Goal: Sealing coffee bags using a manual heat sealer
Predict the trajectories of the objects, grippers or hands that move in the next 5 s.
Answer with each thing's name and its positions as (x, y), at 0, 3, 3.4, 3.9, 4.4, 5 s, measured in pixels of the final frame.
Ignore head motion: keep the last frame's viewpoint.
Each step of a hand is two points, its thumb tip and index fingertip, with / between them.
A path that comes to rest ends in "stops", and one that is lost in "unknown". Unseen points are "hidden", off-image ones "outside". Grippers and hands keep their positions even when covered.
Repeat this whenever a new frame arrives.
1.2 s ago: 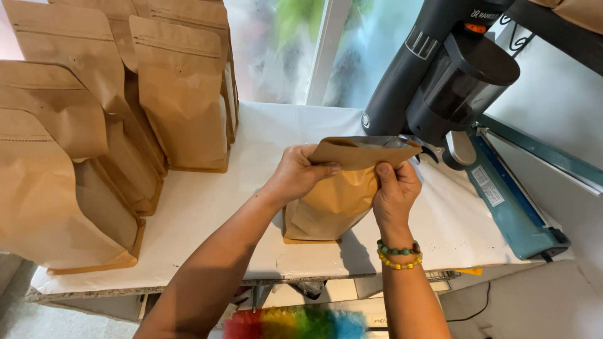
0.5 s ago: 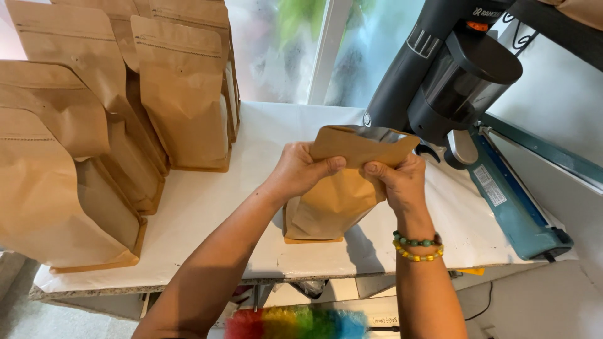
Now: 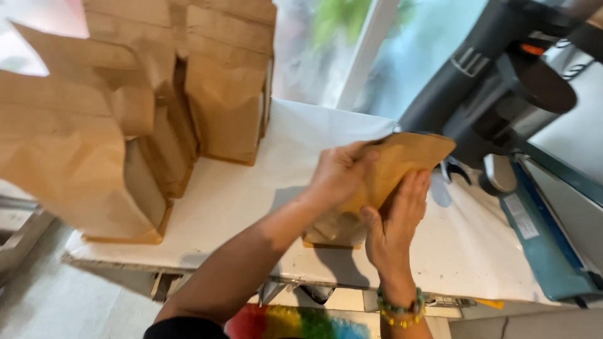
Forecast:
brown kraft coffee bag: (369, 193) (361, 213) (353, 219) (347, 217) (432, 245) (490, 241)
left hand: (375, 155)/(384, 141) (375, 179)/(384, 169) (371, 183)/(380, 177) (325, 184)/(342, 165) (458, 184)/(452, 191) (524, 214)/(517, 216)
right hand: (364, 204)/(415, 170) (421, 187)/(418, 175) (409, 187)/(418, 178) (383, 200)/(394, 193) (464, 246)/(471, 238) (552, 251)/(542, 260)

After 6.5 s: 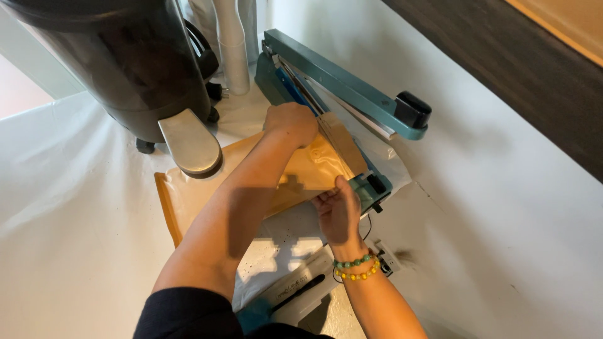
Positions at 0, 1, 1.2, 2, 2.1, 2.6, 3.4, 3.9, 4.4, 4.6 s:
teal heat sealer lever arm: (341, 83) (329, 87) (329, 90) (322, 96) stops
right hand: (338, 173)/(331, 187) (370, 111)/(383, 136) (363, 121)/(377, 147) (364, 132)/(377, 151) (364, 134)/(377, 151) (365, 134)/(376, 153) (349, 141)/(371, 120) (349, 138)/(371, 117) stops

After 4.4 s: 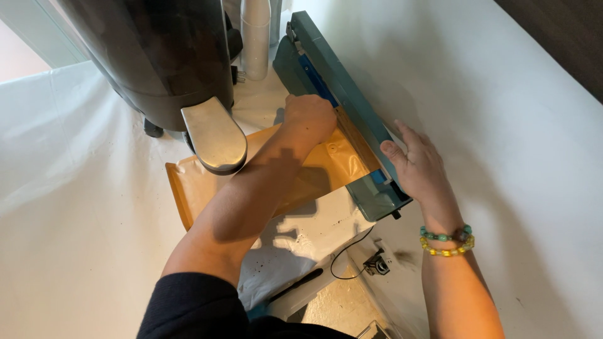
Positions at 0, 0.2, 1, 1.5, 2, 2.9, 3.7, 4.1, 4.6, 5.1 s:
brown kraft coffee bag: (284, 175) (284, 176) (284, 174) (284, 171) (283, 195) (157, 287) outside (225, 288) (257, 260) (368, 259)
teal heat sealer lever arm: (349, 94) (348, 95) (348, 94) (349, 93) (381, 73) (380, 84) stops
left hand: (326, 120)/(320, 125) (325, 118)/(318, 123) (326, 121)/(320, 124) (323, 119)/(318, 122) (323, 138)/(318, 145) (155, 209)/(143, 189) (86, 335)/(44, 253) (212, 215)/(198, 194) (202, 218)/(207, 221) (417, 217)/(411, 217)
right hand: (380, 141)/(398, 120) (381, 139)/(398, 121) (376, 143)/(401, 122) (381, 135)/(395, 123) (445, 145)/(484, 119) (236, 167)/(239, 170) (203, 334)/(206, 289) (294, 259)/(293, 242) (301, 246)/(304, 241) (425, 276)/(409, 273)

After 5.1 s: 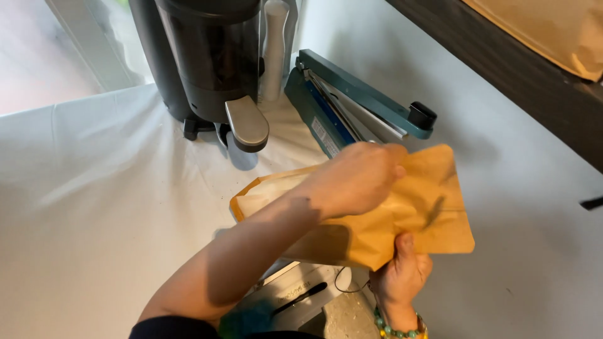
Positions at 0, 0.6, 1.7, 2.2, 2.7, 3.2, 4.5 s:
brown kraft coffee bag: (358, 217) (301, 188) (293, 176) stops
teal heat sealer lever arm: (363, 91) (363, 91) (363, 91) (359, 95) (346, 105) stops
left hand: (390, 170)/(387, 173) (328, 136)/(326, 141) (318, 131)/(316, 134) (321, 132)/(320, 137) stops
right hand: (406, 233)/(394, 234) (351, 190)/(347, 188) (357, 198)/(354, 185) (395, 98)/(399, 119) (377, 134)/(386, 153) (370, 145)/(382, 143) (366, 139)/(375, 125)

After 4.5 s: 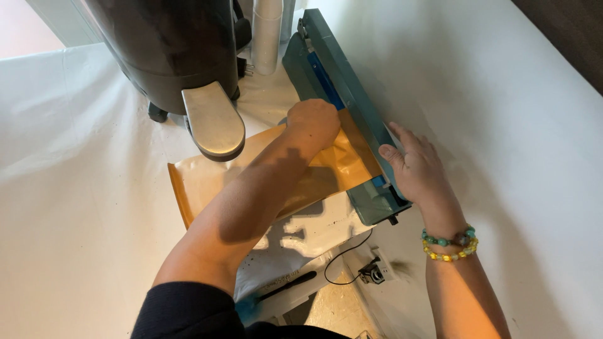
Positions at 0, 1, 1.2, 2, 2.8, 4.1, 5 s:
brown kraft coffee bag: (285, 173) (284, 174) (286, 177) (257, 269) outside outside outside
teal heat sealer lever arm: (354, 94) (357, 93) (370, 88) (382, 66) stops
left hand: (328, 120)/(321, 128) (324, 124)/(319, 127) (327, 129)/(322, 134) (304, 208)/(277, 204) outside outside outside
right hand: (378, 142)/(392, 122) (386, 136)/(395, 122) (441, 136)/(463, 109) (381, 266)/(372, 280) outside outside outside

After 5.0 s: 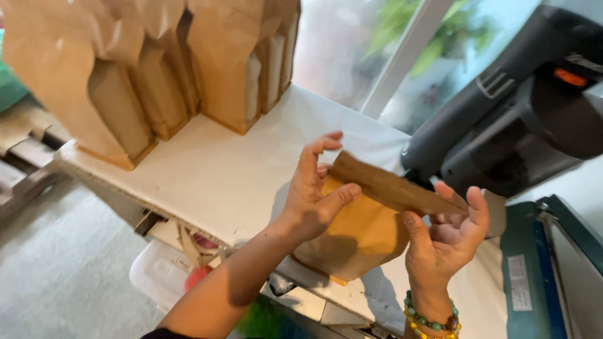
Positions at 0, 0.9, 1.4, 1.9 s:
brown kraft coffee bag: (363, 221) (258, 131) (228, 85) (220, 79)
left hand: (355, 188)/(336, 154) (224, 132)/(210, 114) (210, 159)/(171, 119) (205, 147)/(170, 110)
right hand: (410, 215)/(472, 194) (295, 134)/(300, 148) (208, 140)/(237, 114) (195, 144)/(219, 127)

